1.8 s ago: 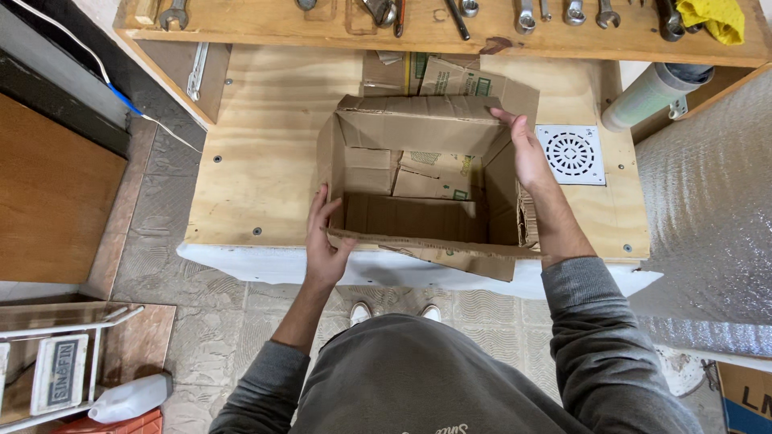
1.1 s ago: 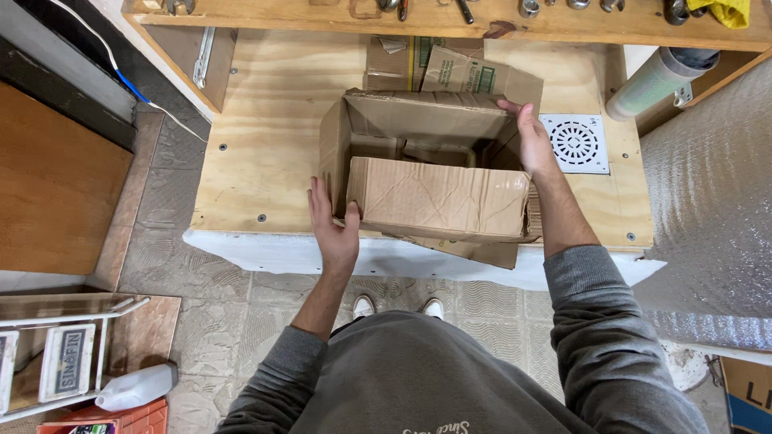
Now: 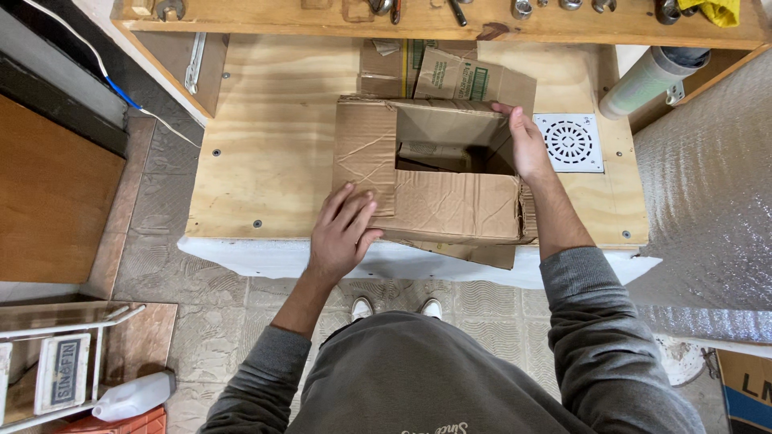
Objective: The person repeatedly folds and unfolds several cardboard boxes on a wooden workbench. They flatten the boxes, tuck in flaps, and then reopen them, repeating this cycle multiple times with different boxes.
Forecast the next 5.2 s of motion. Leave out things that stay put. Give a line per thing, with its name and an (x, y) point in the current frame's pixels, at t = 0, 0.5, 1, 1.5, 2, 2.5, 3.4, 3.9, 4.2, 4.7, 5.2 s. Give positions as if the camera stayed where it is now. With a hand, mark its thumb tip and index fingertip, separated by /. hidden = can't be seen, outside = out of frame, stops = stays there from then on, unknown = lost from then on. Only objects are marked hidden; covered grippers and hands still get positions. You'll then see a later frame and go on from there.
brown cardboard box with black print: (432, 172) (430, 164) (425, 165) (428, 166) (433, 164) (428, 176) (452, 180) (446, 168) (441, 166) (438, 159) (435, 161)
left hand: (384, 226)/(383, 205) (390, 230)/(383, 212) (388, 243)/(384, 225) (396, 224)/(388, 205) (402, 204)/(394, 178) (525, 181)/(592, 183) (546, 206)/(583, 197) (519, 168)/(535, 175) (492, 170)/(514, 185) (449, 158)/(471, 147) (379, 154)/(361, 117)
right hand: (517, 109)/(495, 107) (529, 101)/(501, 101) (546, 97)/(517, 97) (448, 181)/(462, 153) (433, 235)/(437, 177) (432, 238)/(444, 194) (436, 243)/(448, 186) (431, 242)/(443, 173) (433, 234)/(448, 175) (433, 223)/(450, 167) (468, 175)/(501, 142)

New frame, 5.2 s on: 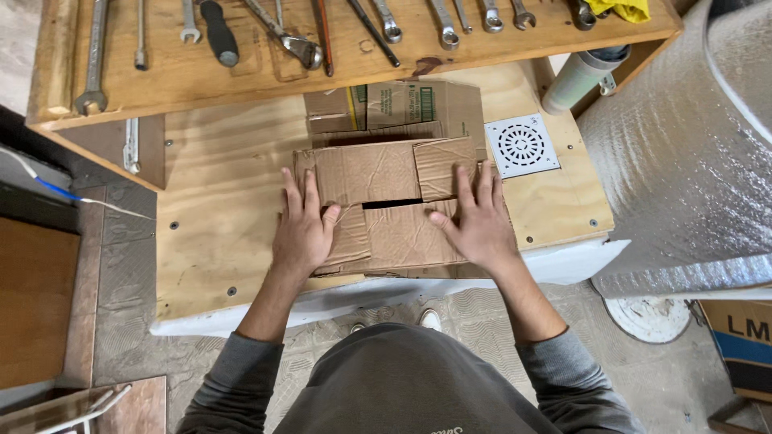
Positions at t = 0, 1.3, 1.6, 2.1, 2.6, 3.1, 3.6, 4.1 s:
brown cardboard box with black print: (396, 205) (385, 186) (387, 184) (400, 217) (408, 201) (406, 198) (402, 216) (395, 211)
left hand: (339, 206)/(314, 173) (297, 286)/(265, 234) (270, 206)/(260, 196) (320, 277)/(297, 246) (340, 288)/(317, 251) (333, 290)/(295, 237) (400, 268)/(398, 242) (336, 310)/(341, 258)
right hand: (430, 213)/(455, 173) (509, 250)/(507, 203) (510, 178)/(501, 155) (486, 250)/(501, 208) (472, 269)/(481, 221) (480, 260)/(482, 227) (428, 218)/(412, 150) (464, 181)/(447, 137)

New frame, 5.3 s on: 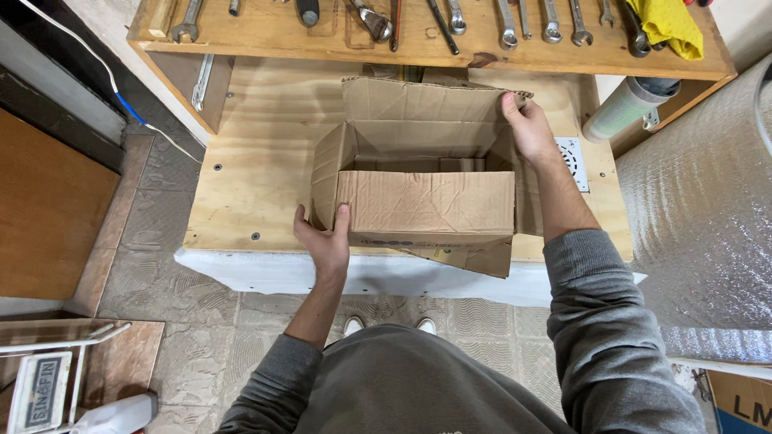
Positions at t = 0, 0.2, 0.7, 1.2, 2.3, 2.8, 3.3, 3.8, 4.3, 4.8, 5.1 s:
brown cardboard box with black print: (425, 175) (423, 176) (439, 172) (438, 174) (436, 185) (440, 207) (442, 197) (447, 193) (434, 188) (439, 182) (434, 186)
left hand: (347, 207)/(304, 206) (342, 207)/(285, 203) (358, 220)/(366, 202) (400, 243)/(400, 214) (407, 222)/(398, 206) (566, 200)/(620, 190) (540, 190)/(549, 203) (520, 178)/(541, 194) (471, 175)/(501, 181) (417, 181)/(413, 148) (378, 171)/(349, 146)
right hand: (506, 95)/(502, 105) (507, 95)/(502, 105) (510, 88)/(506, 100) (508, 88)/(504, 97) (452, 248)/(466, 189) (457, 251)/(469, 200) (460, 251)/(471, 191) (451, 240)/(469, 192) (457, 254)/(464, 187) (456, 206)/(471, 172) (479, 186)/(515, 149)

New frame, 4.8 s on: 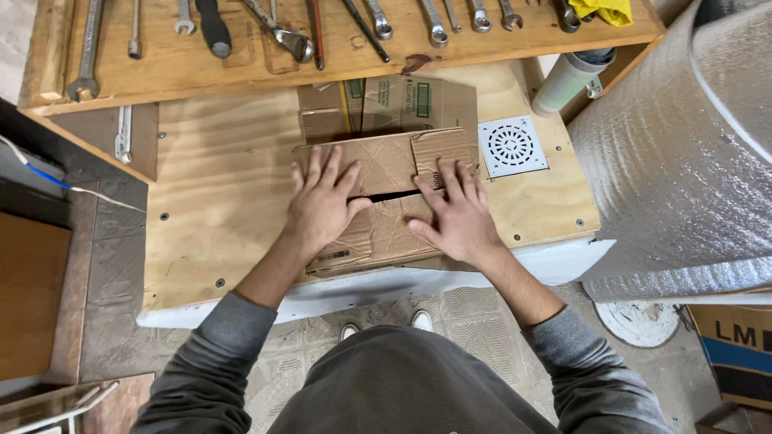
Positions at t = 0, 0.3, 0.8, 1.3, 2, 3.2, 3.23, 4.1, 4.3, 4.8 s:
brown cardboard box with black print: (390, 199) (386, 205) (386, 184) (378, 196) (287, 230) (146, 238) stops
cardboard box with green CadaDia print: (416, 106) (416, 106) (416, 106) (416, 106) (416, 106) (416, 106) (416, 106) (429, 177) (428, 184) (421, 185)
left hand: (367, 202)/(357, 168) (324, 202)/(289, 180) (315, 235)/(275, 205) (284, 270)/(263, 232) (230, 318)/(196, 296) (263, 319)/(249, 320) (271, 317)/(260, 317) (379, 239)/(361, 233) (370, 230)/(359, 227) (322, 199)/(308, 172)
right hand: (410, 223)/(420, 184) (430, 198)/(459, 152) (447, 224)/(473, 183) (485, 262)/(499, 193) (382, 222)/(387, 176) (251, 218)/(249, 187) (257, 218)/(253, 191) (481, 223)/(499, 215) (475, 235)/(478, 230) (394, 264)/(405, 258)

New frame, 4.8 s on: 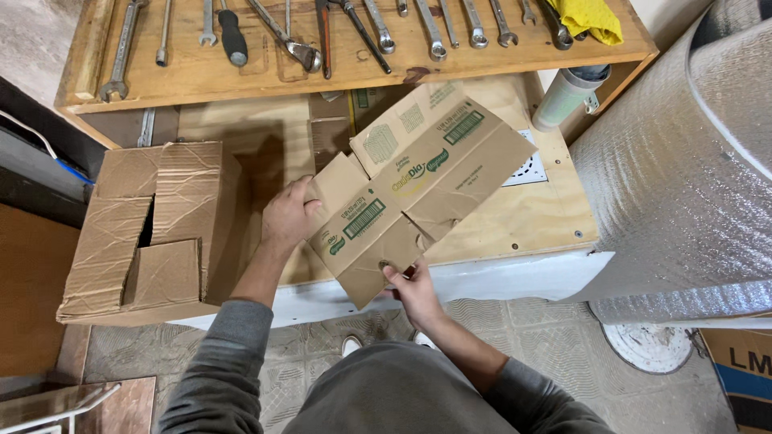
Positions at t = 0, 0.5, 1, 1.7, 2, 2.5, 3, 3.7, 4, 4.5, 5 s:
cardboard box with green CadaDia print: (410, 187) (393, 205) (393, 205) (388, 210) (387, 211) (389, 214) (385, 220) (375, 206) (379, 206) (387, 208) (383, 202)
left hand: (320, 202)/(309, 176) (368, 248)/(356, 220) (360, 280)/(355, 243) (344, 229)/(326, 212) (348, 234)/(339, 204) (351, 243)/(340, 207) (346, 228)/(336, 198) (328, 203)/(318, 207) (314, 199)/(314, 206) (321, 203)/(311, 207) (320, 238)/(322, 223)
right hand: (387, 267)/(399, 261) (381, 295)/(382, 285) (420, 270)/(417, 226) (407, 220)/(417, 214) (398, 225)/(400, 192) (386, 241)/(388, 197) (386, 223)/(383, 197) (366, 265)/(377, 246) (377, 267)/(389, 252) (403, 244)/(426, 212) (427, 176)/(448, 151)

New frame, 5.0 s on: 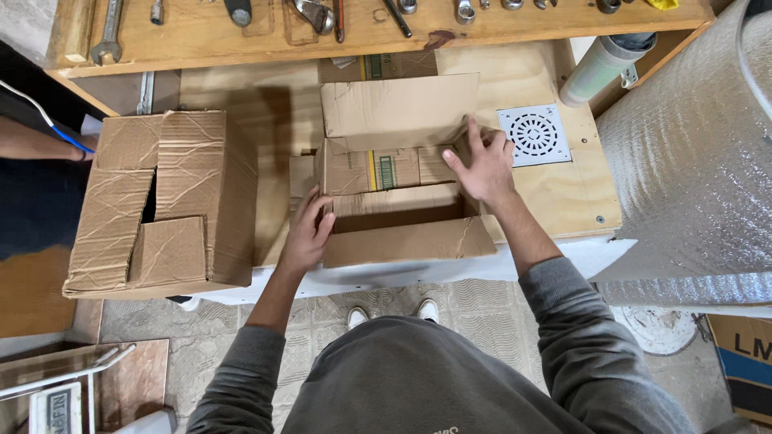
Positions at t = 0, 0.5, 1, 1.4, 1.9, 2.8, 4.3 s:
left hand: (330, 215)/(332, 199) (322, 249)/(332, 201) (357, 226)/(327, 197) (350, 215)/(325, 195) (336, 216)/(294, 211) (369, 234)/(388, 223) (374, 228)/(374, 205)
right hand: (445, 151)/(469, 123) (459, 120)/(456, 109) (464, 119)/(455, 109) (473, 114)/(458, 114) (461, 122)/(457, 114) (462, 123)/(459, 115) (401, 231)/(412, 184)

